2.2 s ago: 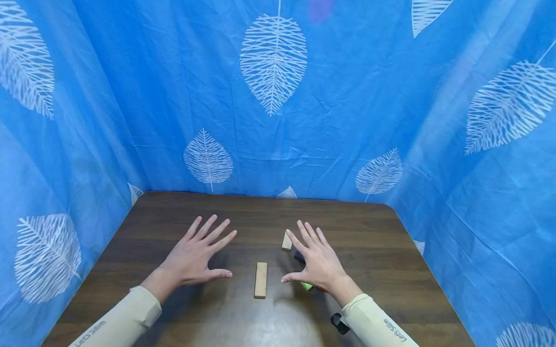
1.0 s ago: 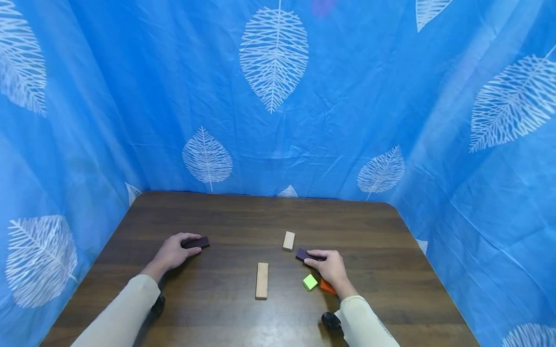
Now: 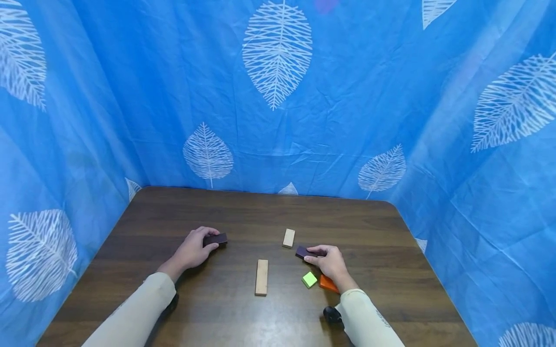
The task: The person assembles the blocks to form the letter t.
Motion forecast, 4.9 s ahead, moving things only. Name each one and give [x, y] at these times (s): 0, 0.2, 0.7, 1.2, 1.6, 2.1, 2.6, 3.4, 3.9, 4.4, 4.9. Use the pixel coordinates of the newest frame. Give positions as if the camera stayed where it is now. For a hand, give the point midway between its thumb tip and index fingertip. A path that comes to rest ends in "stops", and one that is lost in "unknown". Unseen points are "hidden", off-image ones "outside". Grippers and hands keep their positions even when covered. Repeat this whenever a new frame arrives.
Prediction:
dark purple block: [215, 239] [235, 243] [251, 252] [255, 255] stops
dark purple block: [307, 254] [307, 254] [307, 254] [307, 254] [308, 254] [308, 254] [308, 255] [277, 256] stops
left hand: [219, 240] [238, 243] [255, 254] [261, 256] [266, 258] stops
right hand: [308, 257] [308, 256] [308, 256] [308, 256] [308, 256] [308, 257] [307, 257] [277, 258] [271, 260] [268, 265] [268, 264]

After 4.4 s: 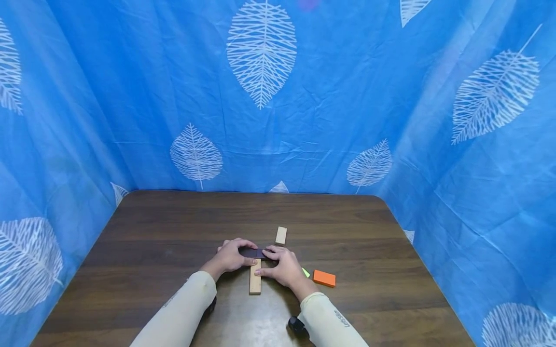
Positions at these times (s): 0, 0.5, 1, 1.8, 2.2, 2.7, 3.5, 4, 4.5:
short light wooden block: [281, 235] [281, 235] [281, 235] [282, 235] [280, 233] [263, 233] [256, 241] stops
left hand: [258, 256] [258, 257] [267, 240] [283, 234] [281, 232] [263, 231] [256, 239] [257, 239] [258, 261]

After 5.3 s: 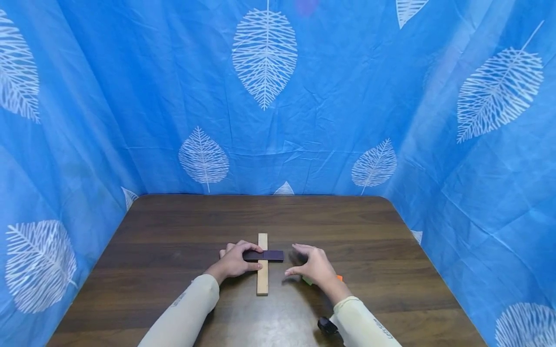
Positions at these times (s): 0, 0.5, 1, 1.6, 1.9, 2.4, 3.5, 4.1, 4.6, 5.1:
lime green cube: [308, 280] [308, 274] [306, 274] [269, 303] [263, 302] stops
orange block: [339, 279] [339, 279] [339, 279] [339, 279] [339, 279] [339, 279] [329, 277] [330, 277] [329, 277] [320, 276]
right hand: [289, 261] [305, 280] [305, 279] [269, 309] [262, 311] [261, 313] [323, 278] [328, 284] [328, 282] [320, 282]

